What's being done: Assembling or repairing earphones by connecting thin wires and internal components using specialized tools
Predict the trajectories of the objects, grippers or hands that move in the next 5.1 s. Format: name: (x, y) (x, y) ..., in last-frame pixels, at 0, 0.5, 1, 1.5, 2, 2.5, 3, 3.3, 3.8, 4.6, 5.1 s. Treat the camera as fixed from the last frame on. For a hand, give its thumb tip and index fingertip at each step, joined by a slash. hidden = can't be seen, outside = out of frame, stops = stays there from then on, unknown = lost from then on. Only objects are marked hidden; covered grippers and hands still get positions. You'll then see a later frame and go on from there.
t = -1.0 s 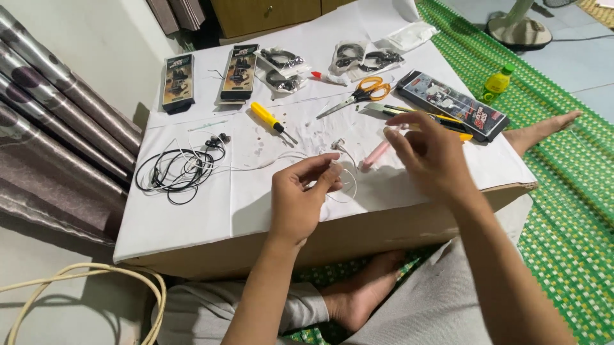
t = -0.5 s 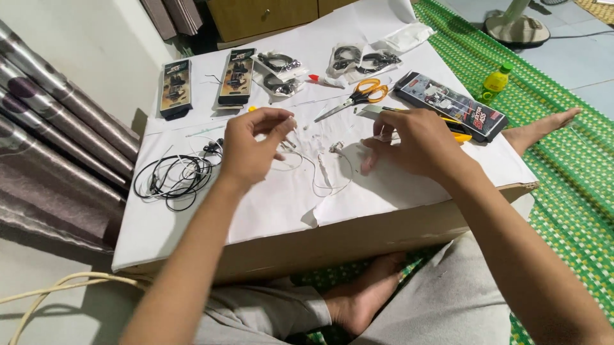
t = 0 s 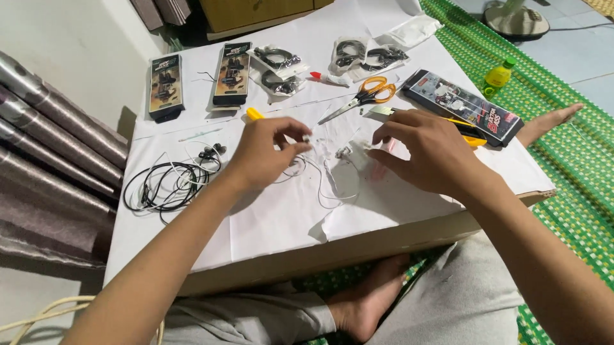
white plastic pouches with black cables: (366, 58) (366, 58) (366, 58) (350, 63) (386, 20) (350, 46) stops
dark earphone box with robot artwork: (461, 106) (461, 106) (461, 106) (461, 106) (461, 106) (461, 106) (445, 88) (435, 38) (362, 42) stops
left hand: (307, 152)/(312, 138) (308, 159)/(317, 146) stops
right hand: (380, 154)/(378, 144) (380, 93)/(383, 74) (372, 89)/(360, 38) (369, 58)/(351, 41) (410, 2)/outside (394, 34)/(388, 38) (423, 90)/(431, 54) (424, 13)/outside (445, 81)/(439, 68) (442, 101)/(434, 100) (425, 88)/(419, 83)

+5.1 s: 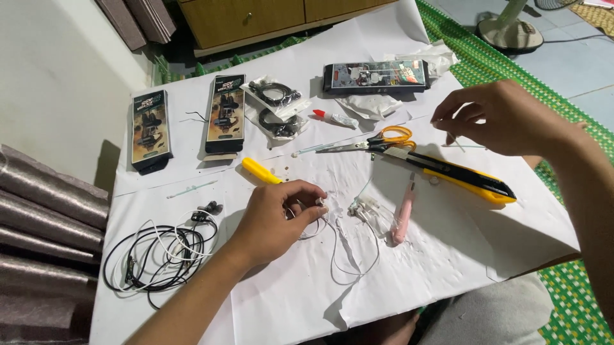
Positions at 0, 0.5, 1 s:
thin stick tool: (453, 139) (434, 125) (402, 153)
right hand: (449, 130)/(440, 123) (447, 101)/(446, 106) (429, 125)/(420, 128)

